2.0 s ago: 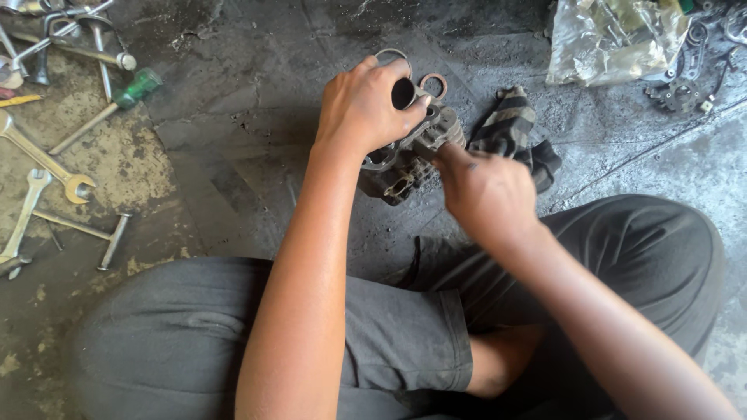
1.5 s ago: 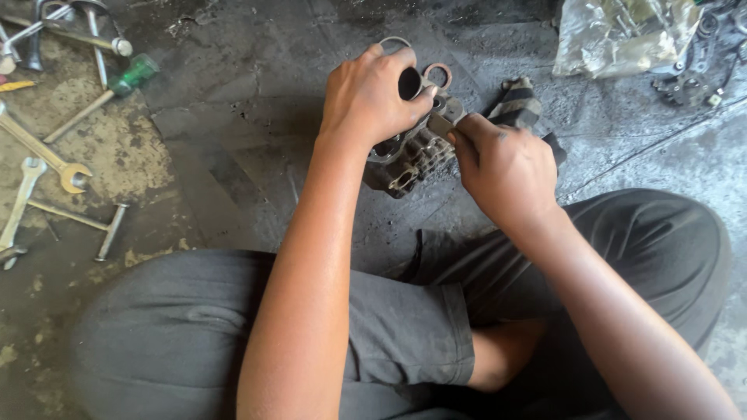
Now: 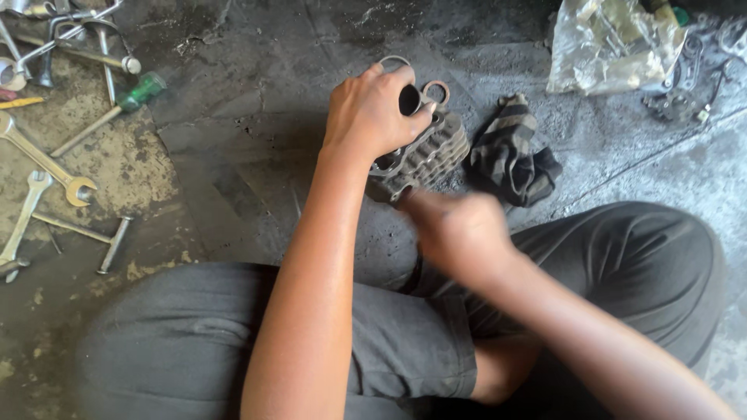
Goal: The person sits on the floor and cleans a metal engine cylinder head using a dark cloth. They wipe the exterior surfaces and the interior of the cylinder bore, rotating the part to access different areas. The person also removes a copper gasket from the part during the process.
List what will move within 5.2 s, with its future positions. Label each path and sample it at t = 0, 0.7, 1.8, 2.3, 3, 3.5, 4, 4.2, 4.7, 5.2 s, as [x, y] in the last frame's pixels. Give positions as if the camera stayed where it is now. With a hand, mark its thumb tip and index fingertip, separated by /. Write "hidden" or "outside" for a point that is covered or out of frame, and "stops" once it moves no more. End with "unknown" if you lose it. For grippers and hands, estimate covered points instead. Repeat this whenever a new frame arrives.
flat metal scraper blade: hidden hidden [457, 164] [435, 162] [447, 139] [454, 142] [461, 144] [452, 139] [451, 139] [446, 133]
right hand: [440, 205]/[430, 200] [448, 192]/[435, 177] [448, 169]/[447, 155] [452, 161]/[445, 156] [460, 154]/[456, 145] [487, 130]/[484, 125] [469, 153]/[469, 141] [465, 161]/[460, 147] [471, 145]/[464, 129] [459, 138]/[487, 127]

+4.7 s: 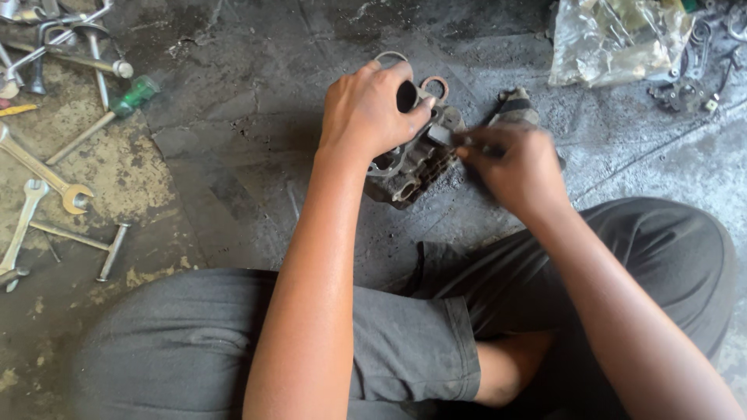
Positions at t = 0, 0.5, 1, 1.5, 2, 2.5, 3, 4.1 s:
metal engine cylinder head: [412, 153] [413, 155] [406, 155] [420, 136] [394, 119] [396, 137] [399, 116] [398, 108]
flat metal scraper blade: [448, 138] [443, 131] [438, 125] [572, 100] [488, 107] [441, 160] [438, 135] [447, 115]
left hand: [428, 104]/[405, 85] [427, 113]/[404, 91] [422, 121]/[407, 88] [427, 84]/[400, 77] [385, 56]/[349, 65] [407, 75]/[372, 82] [409, 55]/[375, 63] [399, 49]/[375, 49]
right hand: [469, 144]/[461, 127] [456, 136]/[484, 124] [449, 140]/[452, 121] [541, 88]/[577, 70] [497, 130]/[502, 121] [456, 175]/[453, 160] [449, 154]/[449, 135] [455, 136]/[458, 116]

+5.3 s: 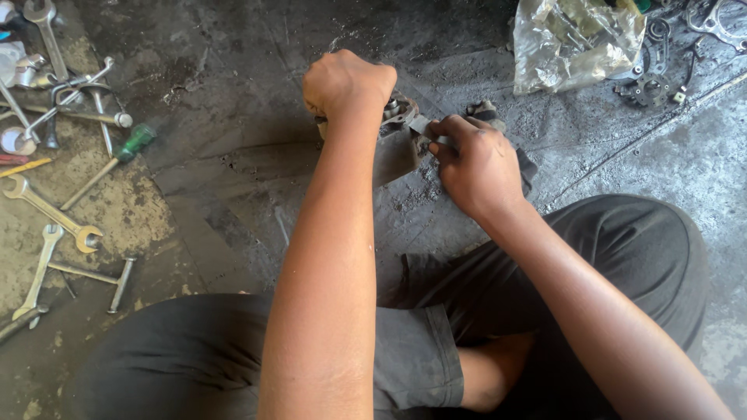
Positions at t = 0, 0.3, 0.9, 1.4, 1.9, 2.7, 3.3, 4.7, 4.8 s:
metal engine cylinder head: [388, 133] [386, 134] [373, 136] [374, 139] [369, 142] [366, 147] [369, 147] [357, 170] [358, 171]
flat metal scraper blade: [425, 127] [497, 129] [420, 150] [407, 146] [434, 135] [406, 165] [433, 149] [390, 197] [388, 200]
left hand: [374, 78]/[353, 88] [371, 81]/[352, 83] [381, 82]/[355, 88] [386, 82]/[355, 86] [391, 86]/[356, 90] [390, 94]/[354, 96] [391, 95]/[361, 89] [367, 131]/[343, 119] [368, 131]/[344, 120]
right hand: [436, 147]/[436, 128] [497, 97]/[479, 114] [422, 157]/[423, 145] [412, 153]/[419, 134] [442, 139]/[442, 132] [404, 172]/[403, 154] [437, 162]/[437, 144] [398, 210]/[393, 195] [396, 211]/[391, 196]

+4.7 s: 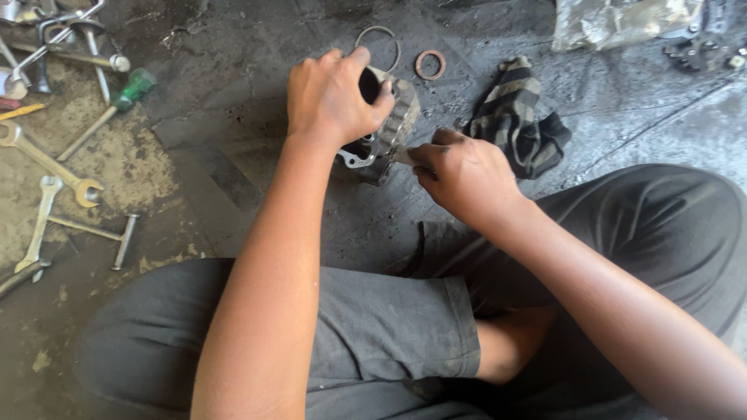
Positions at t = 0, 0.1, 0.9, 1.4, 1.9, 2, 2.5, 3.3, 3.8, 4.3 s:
flat metal scraper blade: [409, 157] [407, 160] [412, 149] [416, 143] [418, 140] [418, 139] [420, 137] [434, 115] [404, 151] [439, 113]
right hand: [417, 172]/[412, 156] [415, 172]/[409, 157] [483, 115]/[480, 123] [426, 147]/[423, 144] [481, 119]/[481, 118] [480, 118]/[482, 113] [420, 133]/[433, 162] [426, 119]/[437, 150] [413, 139]/[425, 167] [424, 124]/[430, 153]

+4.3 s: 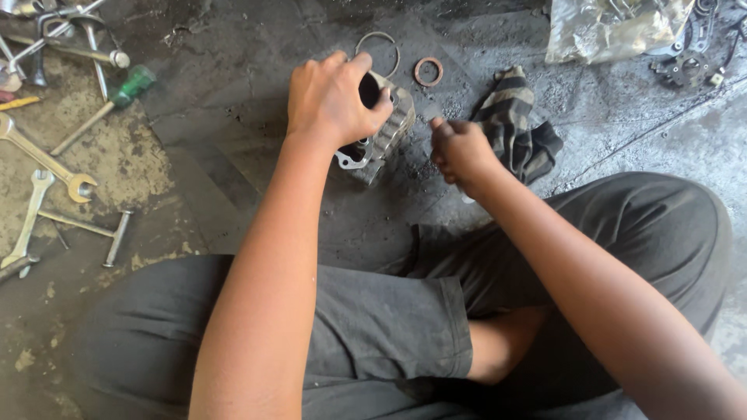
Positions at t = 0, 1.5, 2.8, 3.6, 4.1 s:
flat metal scraper blade: [435, 119] [395, 164] hidden [415, 136] [412, 145]
right hand: [420, 129]/[425, 158] [407, 150]/[411, 170] [401, 154]/[416, 167] [412, 134]/[414, 159] [408, 147]/[413, 173]

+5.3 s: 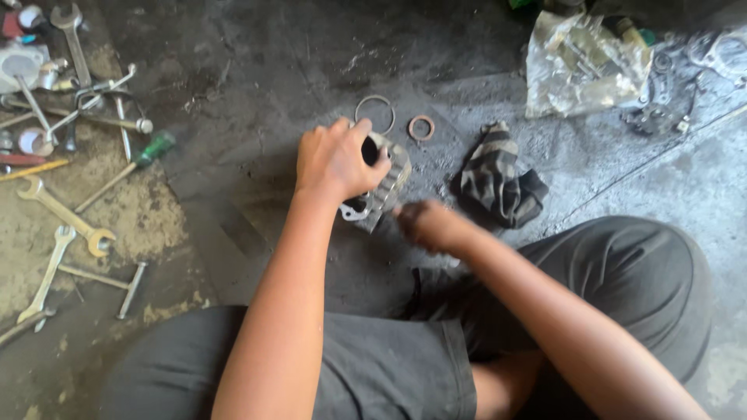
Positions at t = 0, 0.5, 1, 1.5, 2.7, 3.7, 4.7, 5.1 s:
metal engine cylinder head: [369, 182] [370, 178] [372, 178] [379, 176] [390, 156] stops
flat metal scraper blade: [394, 209] [395, 206] [405, 214] [413, 197] [430, 180] hidden [416, 186] hidden
left hand: [385, 155]/[365, 135] [387, 149]/[367, 132] [390, 148]/[376, 130] [390, 138]/[375, 136] [399, 111]/[378, 109] [404, 118]/[384, 107] stops
right hand: [396, 203]/[406, 224] [401, 201]/[409, 216] [411, 212]/[423, 230] [415, 200]/[425, 214] [430, 185]/[439, 194] [439, 180]/[443, 184] [435, 185]/[438, 192] [430, 185]/[439, 188]

